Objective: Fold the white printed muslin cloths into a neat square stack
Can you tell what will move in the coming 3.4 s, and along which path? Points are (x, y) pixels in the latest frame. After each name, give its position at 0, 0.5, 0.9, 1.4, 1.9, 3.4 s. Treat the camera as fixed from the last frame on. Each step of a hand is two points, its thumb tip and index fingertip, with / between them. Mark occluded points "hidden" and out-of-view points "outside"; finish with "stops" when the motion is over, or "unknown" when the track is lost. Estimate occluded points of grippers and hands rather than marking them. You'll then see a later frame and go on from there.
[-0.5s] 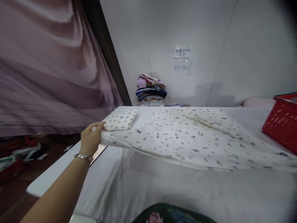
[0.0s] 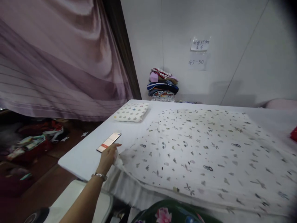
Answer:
white muslin cloth with small plant and animal print: (212, 143) (214, 159) (201, 158) (197, 156) (197, 160) (195, 161)

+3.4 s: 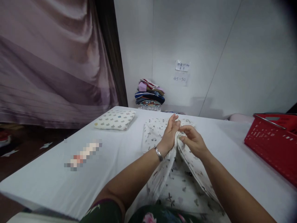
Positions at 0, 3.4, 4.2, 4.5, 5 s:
white muslin cloth with small plant and animal print: (176, 167) hidden (174, 116) (172, 139) (172, 142)

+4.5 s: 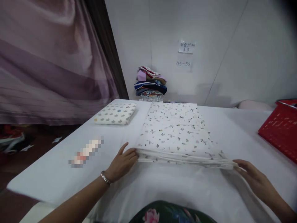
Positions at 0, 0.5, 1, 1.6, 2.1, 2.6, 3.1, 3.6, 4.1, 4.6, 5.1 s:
left hand: (135, 158)/(137, 161) (138, 168)/(142, 168) (138, 165)/(144, 158) (139, 166)/(146, 160) (141, 162)/(144, 158) (142, 162)/(145, 156) (140, 161)/(143, 154) (139, 161)/(141, 155) (139, 160)/(140, 156) stops
right hand: (234, 169)/(231, 163) (223, 178)/(217, 167) (189, 166)/(184, 164) (214, 169)/(208, 167) (225, 161)/(216, 159) (236, 169)/(231, 171) (229, 165)/(229, 167) (225, 173)/(228, 177) (229, 166)/(229, 164) (230, 146)/(229, 144) (224, 170)/(227, 169)

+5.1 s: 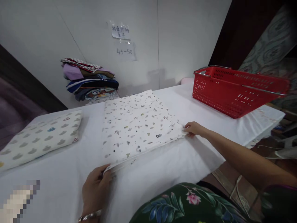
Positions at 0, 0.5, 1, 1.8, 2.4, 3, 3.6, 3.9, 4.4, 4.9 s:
white muslin cloth with small plant and animal print: (137, 125) (135, 126) (136, 126) (142, 126) (140, 127) (137, 128) (139, 132) (137, 132) (140, 134) (139, 130)
left hand: (109, 170)/(109, 166) (108, 171)/(109, 167) (109, 170)/(109, 168) (105, 171)/(105, 167) (108, 180)/(111, 171) (100, 185)/(106, 179) (100, 196)/(103, 188) (102, 199)/(106, 189) (101, 198)/(106, 190) (94, 176)/(97, 168)
right hand: (183, 131)/(184, 129) (184, 132)/(186, 133) (184, 132)/(186, 130) (179, 115)/(177, 112) (174, 111)/(173, 110) (180, 111)/(179, 109) (181, 120)/(181, 117) (184, 132)/(184, 131) (184, 133)/(186, 135) (181, 122)/(180, 120)

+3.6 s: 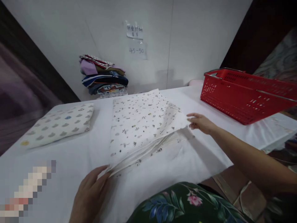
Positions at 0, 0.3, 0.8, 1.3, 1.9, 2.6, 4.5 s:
white muslin cloth with small plant and animal print: (145, 127) (143, 127) (145, 130) (145, 125) (116, 22) (134, 132) (148, 95)
left hand: (106, 181)/(110, 175) (108, 184)/(111, 176) (107, 183)/(111, 177) (102, 163)/(105, 156) outside (51, 199)/(59, 188) (78, 60)/(78, 63)
right hand: (187, 120)/(187, 117) (189, 132)/(189, 131) (188, 134)/(190, 135) (187, 122)/(185, 120) outside (176, 144)/(176, 146) (159, 128)/(157, 124)

